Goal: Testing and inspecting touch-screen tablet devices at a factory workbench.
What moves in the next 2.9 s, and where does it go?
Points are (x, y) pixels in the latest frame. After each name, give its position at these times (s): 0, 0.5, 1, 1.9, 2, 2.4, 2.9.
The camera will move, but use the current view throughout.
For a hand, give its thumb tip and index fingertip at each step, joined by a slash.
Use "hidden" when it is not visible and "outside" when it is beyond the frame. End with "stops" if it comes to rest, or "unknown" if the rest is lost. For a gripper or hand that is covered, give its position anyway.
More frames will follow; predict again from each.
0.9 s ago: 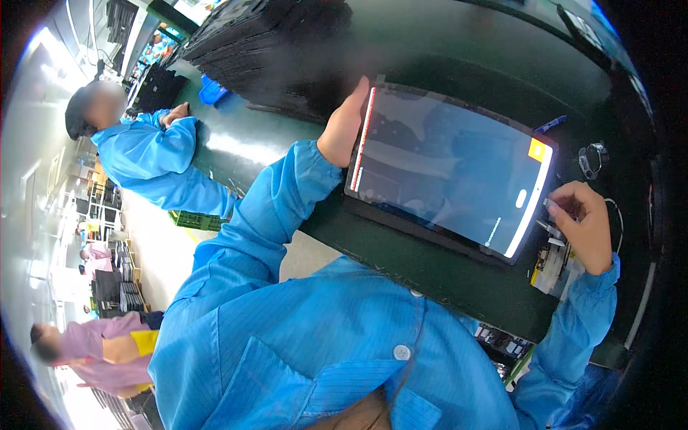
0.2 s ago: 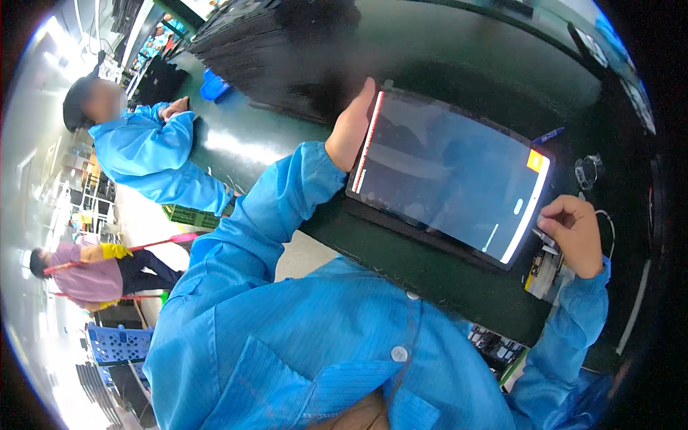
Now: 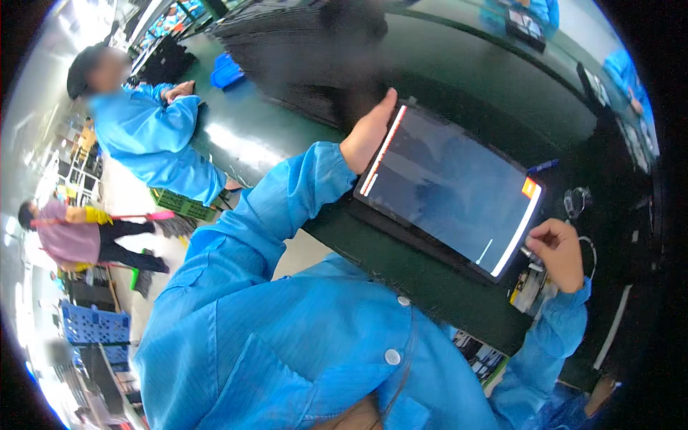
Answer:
left hand: (391, 93)/(419, 120) (408, 103)/(404, 134) (411, 99)/(409, 130) (404, 92)/(402, 123) (400, 91)/(399, 121) (399, 91)/(418, 123) (400, 103)/(417, 131)
right hand: (530, 244)/(532, 238) (532, 241)/(536, 233) (539, 238)/(542, 229) (514, 260)/(546, 211) (511, 256)/(543, 208) (542, 244)/(541, 229) (546, 235)/(552, 240)

